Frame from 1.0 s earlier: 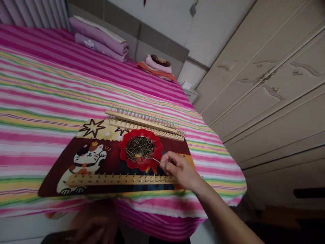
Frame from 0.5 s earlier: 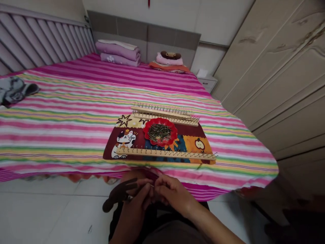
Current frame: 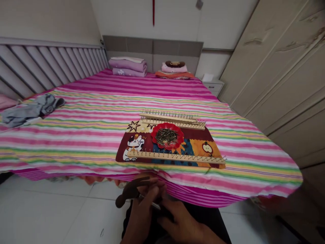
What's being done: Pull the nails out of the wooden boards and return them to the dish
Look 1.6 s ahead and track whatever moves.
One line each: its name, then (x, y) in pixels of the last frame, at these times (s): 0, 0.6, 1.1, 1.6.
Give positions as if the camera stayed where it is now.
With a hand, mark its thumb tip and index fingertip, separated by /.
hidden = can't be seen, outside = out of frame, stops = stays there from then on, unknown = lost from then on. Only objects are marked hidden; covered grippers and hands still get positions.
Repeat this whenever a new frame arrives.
claw hammer: (151, 203) (169, 169) (163, 169) (158, 166)
left hand: (155, 187)/(154, 180) (121, 167)/(120, 165) (124, 149)/(123, 150) (127, 151)/(126, 152)
right hand: (161, 220)/(153, 211) (168, 187)/(169, 189) (165, 184)/(164, 186) (161, 179)/(158, 180)

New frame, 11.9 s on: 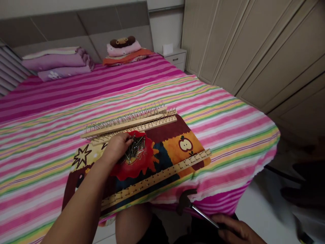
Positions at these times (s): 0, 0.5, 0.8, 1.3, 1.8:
left hand: (133, 140)/(130, 142) (142, 141)/(140, 139) (141, 156)/(135, 158) (129, 153)/(129, 155) (142, 155)/(135, 158)

